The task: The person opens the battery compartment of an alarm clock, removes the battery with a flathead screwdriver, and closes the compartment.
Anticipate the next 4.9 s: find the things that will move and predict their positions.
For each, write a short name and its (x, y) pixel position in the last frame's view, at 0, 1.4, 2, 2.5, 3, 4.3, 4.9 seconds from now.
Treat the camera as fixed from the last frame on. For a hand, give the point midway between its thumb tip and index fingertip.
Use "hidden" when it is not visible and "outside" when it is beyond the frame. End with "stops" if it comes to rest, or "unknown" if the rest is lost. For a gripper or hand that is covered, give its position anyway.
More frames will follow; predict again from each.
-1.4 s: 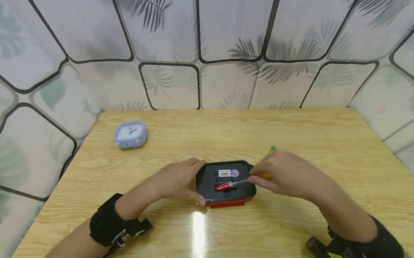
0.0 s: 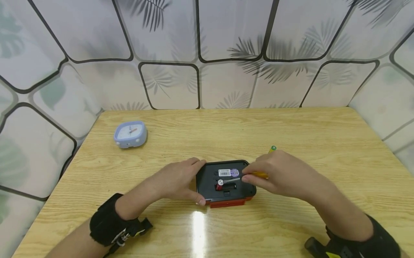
yellow-handled flathead screwdriver: (251, 177) (264, 152) (257, 159) (256, 162) stops
red AA battery: (219, 185) (218, 185) (218, 185) (218, 185) (218, 185) (219, 186) (227, 178)
right hand: (243, 180) (256, 151) (260, 167) (260, 170) (255, 168) (222, 188) (230, 174)

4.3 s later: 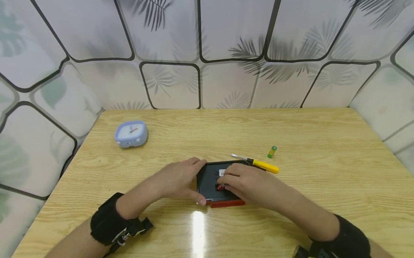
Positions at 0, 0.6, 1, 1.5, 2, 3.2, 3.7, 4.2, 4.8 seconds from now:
red AA battery: (220, 186) (228, 177) (250, 149) (259, 149) (262, 151) stops
black battery cover: (257, 169) (257, 169) (257, 169) (257, 169) (257, 169) (257, 169) (257, 170) (260, 168) (243, 181)
right hand: (222, 188) (231, 174) (252, 149) (261, 146) (263, 149) (257, 173) (260, 174) (266, 172) (246, 185)

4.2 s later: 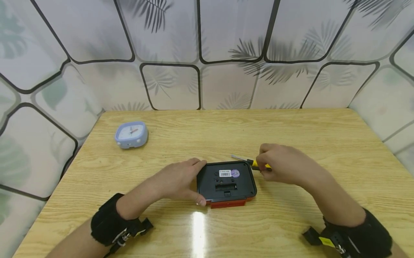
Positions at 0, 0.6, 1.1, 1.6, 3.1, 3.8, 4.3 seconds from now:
black battery cover: (260, 168) (243, 182) (227, 189) stops
right hand: (266, 172) (246, 185) (236, 194) (232, 193) (233, 195) (231, 197) (231, 197)

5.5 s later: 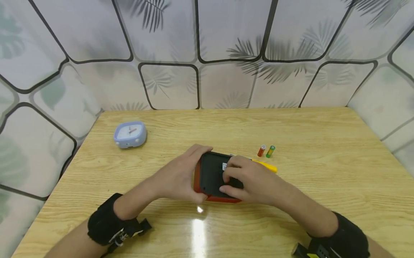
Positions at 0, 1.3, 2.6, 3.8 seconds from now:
red alarm clock: (221, 177) (219, 173) (202, 145) (183, 146)
left hand: (211, 171) (215, 173) (198, 146) (178, 145)
right hand: (225, 188) (223, 173) (228, 164) (230, 167)

